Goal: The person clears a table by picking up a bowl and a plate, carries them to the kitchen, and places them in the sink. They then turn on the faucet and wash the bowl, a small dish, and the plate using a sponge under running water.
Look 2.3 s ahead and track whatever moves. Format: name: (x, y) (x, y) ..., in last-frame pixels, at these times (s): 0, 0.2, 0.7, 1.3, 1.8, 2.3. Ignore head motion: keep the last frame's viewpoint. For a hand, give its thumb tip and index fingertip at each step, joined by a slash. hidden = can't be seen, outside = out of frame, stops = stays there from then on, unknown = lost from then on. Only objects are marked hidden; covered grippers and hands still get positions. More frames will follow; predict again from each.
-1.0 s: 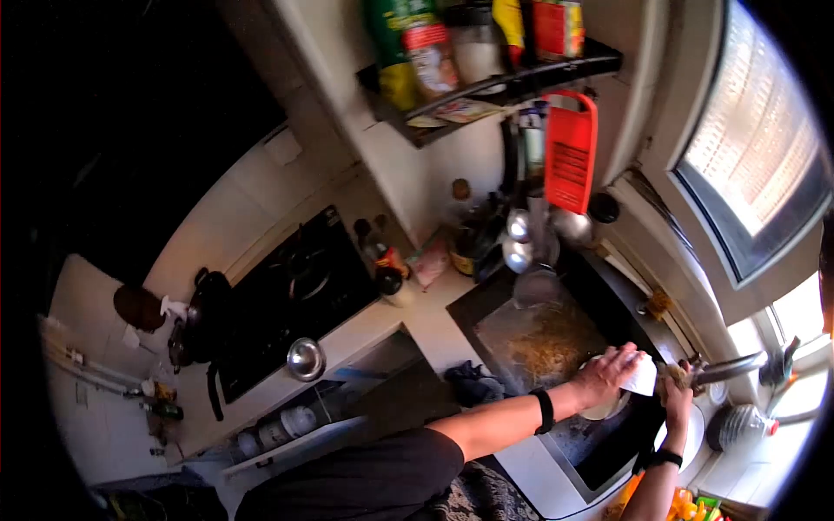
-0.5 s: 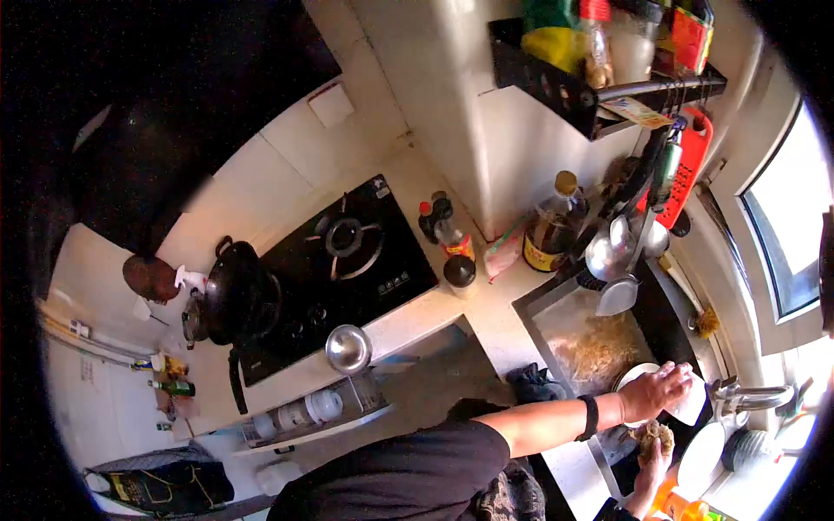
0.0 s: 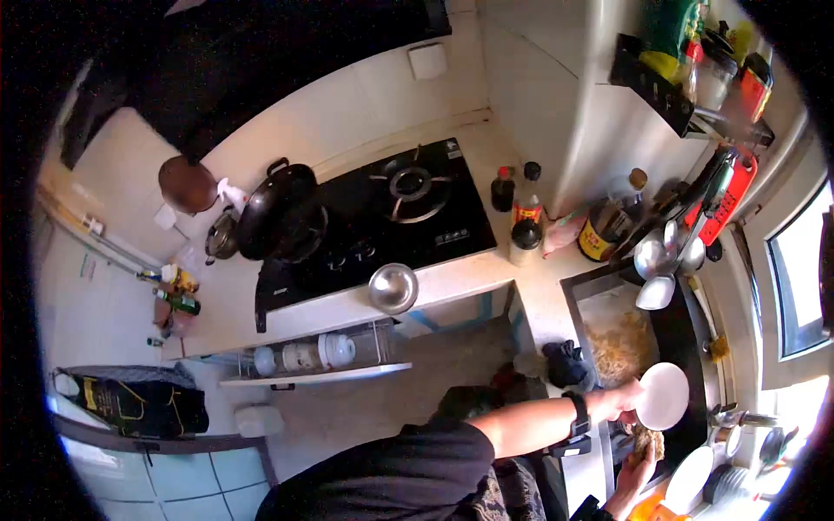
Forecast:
white bowl: (661, 396) (632, 391) (373, 294) (333, 300) stops
brownish dish scrubbing cloth: (648, 443) (638, 443) (638, 452) (655, 461) (645, 456) (662, 442)
left hand: (645, 394)/(652, 398) (616, 390)/(619, 397) (351, 310)/(364, 301) (328, 316)/(333, 309) (315, 333)/(319, 329) (664, 393)/(660, 391)
right hand: (653, 443)/(652, 437) (642, 445)/(641, 435) (642, 456)/(643, 445) (661, 461)/(665, 457) (656, 454)/(655, 451) (670, 441)/(666, 438)

